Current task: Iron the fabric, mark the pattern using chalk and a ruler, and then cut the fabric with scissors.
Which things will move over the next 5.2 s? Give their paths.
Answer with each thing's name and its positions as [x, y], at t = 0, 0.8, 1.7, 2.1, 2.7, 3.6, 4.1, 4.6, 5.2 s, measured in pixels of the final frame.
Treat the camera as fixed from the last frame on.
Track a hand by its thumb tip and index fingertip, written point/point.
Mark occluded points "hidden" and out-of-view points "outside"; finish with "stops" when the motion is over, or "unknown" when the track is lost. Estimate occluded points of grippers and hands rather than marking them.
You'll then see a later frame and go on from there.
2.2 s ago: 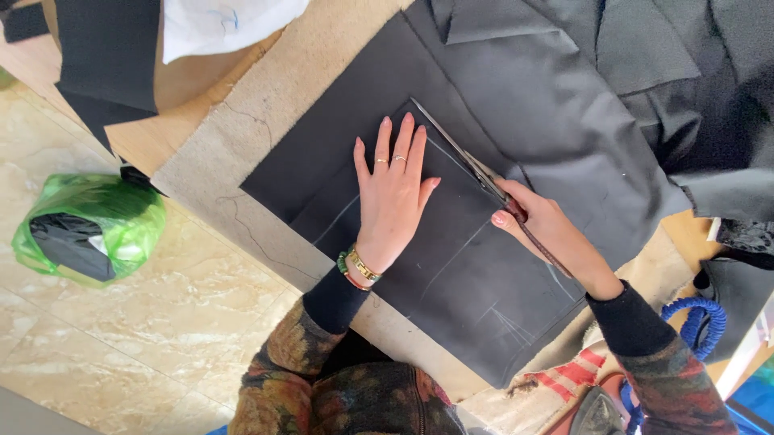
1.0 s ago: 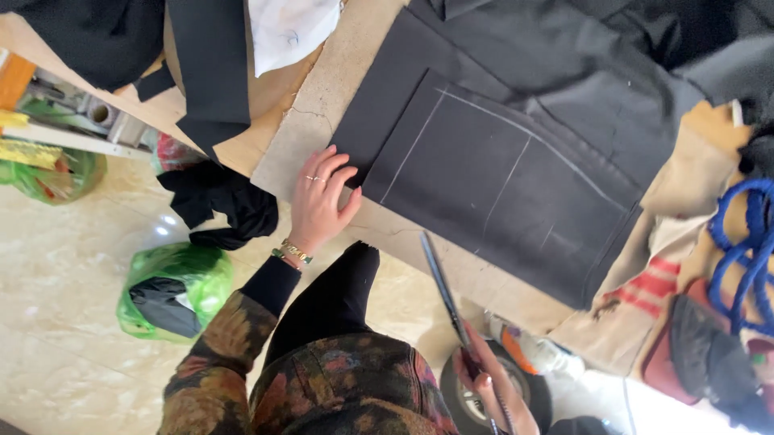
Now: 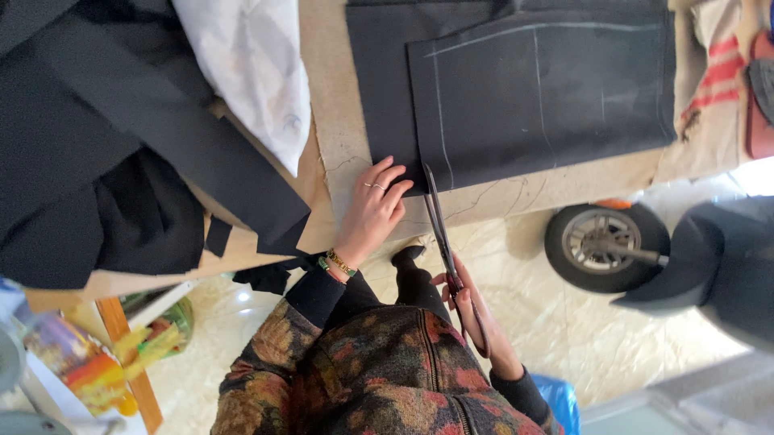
large scissors with dark red handles: [451, 273] [437, 244] [429, 191] [427, 175] [419, 150] [572, 277] [668, 265] [706, 187] [742, 17]
large black fabric sheet: [447, 14] [447, 14] [447, 14] [447, 14] [447, 14] outside hidden hidden outside
left hand: [399, 196]/[410, 185] [398, 191]/[405, 191] [393, 193]/[400, 194] [393, 194]/[398, 195] [392, 194]/[396, 195] [401, 61]/[414, 59] unknown
right hand: [465, 294]/[452, 252] [447, 255]/[430, 230] [438, 187]/[420, 173] [432, 169]/[417, 161] [424, 152]/[413, 147] [591, 297]/[554, 273] [686, 274]/[640, 268] [707, 202]/[697, 178] [719, 39]/[739, 3]

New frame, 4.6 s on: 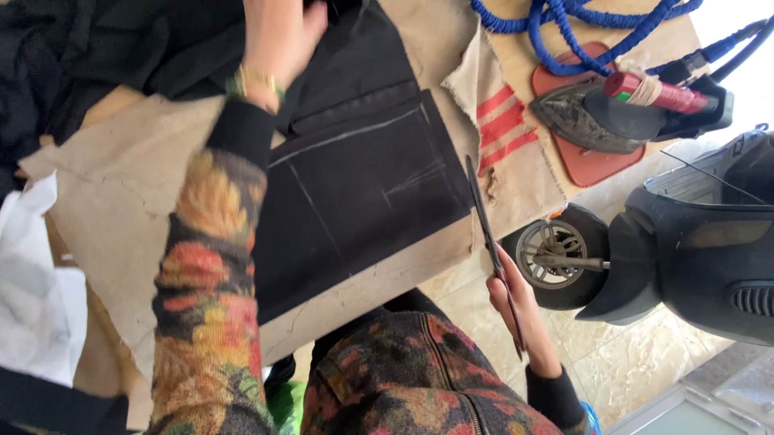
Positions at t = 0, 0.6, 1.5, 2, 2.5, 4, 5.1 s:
large scissors with dark red handles: [496, 260] [475, 89] outside hidden hidden [455, 23] [455, 23]
large black fabric sheet: hidden [260, 24] [306, 86] stops
white tailor's chalk: hidden hidden hidden outside outside [380, 239] [381, 253]
clear ruler with pink edge: hidden outside hidden hidden hidden outside [355, 225]
right hand: [492, 281]/[494, 247] [462, 114]/[471, 76] [450, 18]/outside unknown

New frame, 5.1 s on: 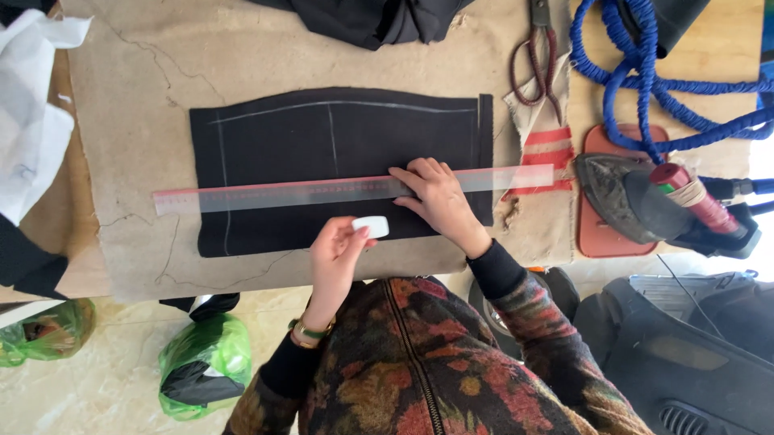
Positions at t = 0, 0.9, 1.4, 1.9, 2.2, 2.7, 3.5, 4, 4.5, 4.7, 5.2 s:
white tailor's chalk: [370, 227] [517, 198] [517, 197] [515, 197] [515, 196] [433, 213] stops
left hand: [367, 230]/[364, 222] [402, 226]/[391, 191] [403, 225]/[390, 189] [403, 225]/[392, 189] [402, 225]/[391, 188] [400, 224]/[391, 189] [416, 148]/[407, 86] [409, 127]/[421, 103] [407, 121]/[412, 132] [406, 123]/[415, 133] [405, 124]/[444, 114]
right hand: [398, 200]/[395, 174] [519, 197]/[517, 196] [519, 199]/[518, 190] [515, 198]/[515, 196] [514, 198]/[515, 197] [421, 211]/[429, 212] [432, 212]/[428, 193] stops

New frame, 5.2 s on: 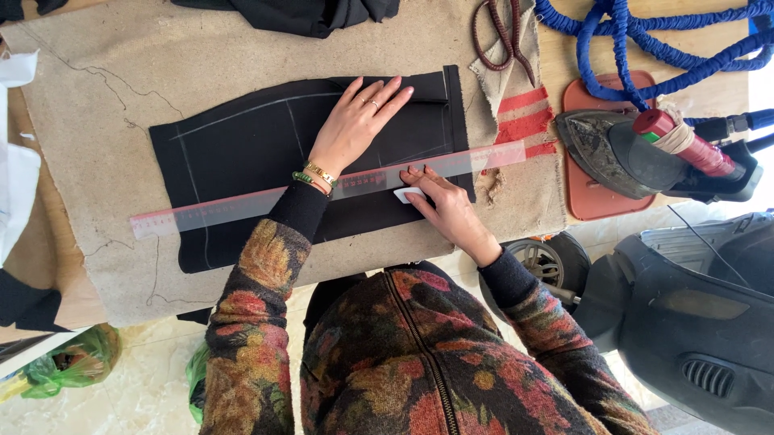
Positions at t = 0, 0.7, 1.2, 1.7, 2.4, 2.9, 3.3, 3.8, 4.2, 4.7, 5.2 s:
white tailor's chalk: [409, 195] [408, 195] [409, 195] [408, 194] [408, 194] [410, 193] [419, 173] [432, 145] [399, 137] [382, 146] [382, 156]
left hand: [372, 107]/[408, 89] [372, 107]/[416, 92] [390, 103]/[410, 84] [399, 104]/[390, 97] [386, 148]/[391, 127] [415, 164]/[398, 163] [411, 216]/[399, 176] [428, 214]/[412, 182] [425, 215]/[412, 180] stops
right hand: [410, 197]/[405, 177] [409, 196]/[403, 175] [410, 197]/[403, 176] [409, 195]/[403, 174] [409, 195]/[420, 198] [409, 197]/[417, 195] [419, 208]/[424, 187] [430, 150]/[432, 139] [400, 144]/[401, 135] [385, 146]/[378, 145] [381, 158]/[382, 157]

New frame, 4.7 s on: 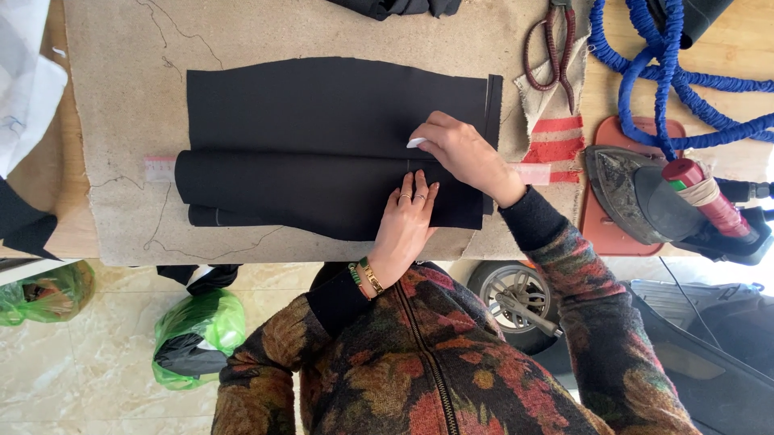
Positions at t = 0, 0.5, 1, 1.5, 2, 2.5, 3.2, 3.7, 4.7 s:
white tailor's chalk: [417, 143] [413, 153] [493, 158] [516, 167] [510, 185] [487, 186] [391, 260] [438, 244] [462, 182]
clear ruler with pink edge: [347, 172] [347, 172] [347, 172] [347, 172] [349, 172] [348, 172] [395, 160] [402, 179] [403, 178]
left hand: [436, 224]/[435, 183] [435, 223]/[435, 183] [433, 226]/[436, 184] [423, 213]/[432, 200] [425, 81]/[438, 85] [362, 192]/[351, 163] [402, 205]/[408, 141] [395, 204]/[407, 133] [398, 210]/[396, 149]
right hand: [420, 144]/[413, 141] [412, 155]/[414, 154] [499, 155]/[497, 158] [511, 169]/[521, 164] [510, 187]/[517, 186] [485, 188]/[493, 183] [389, 259]/[398, 261] [438, 242]/[445, 247] [466, 186]/[459, 176]

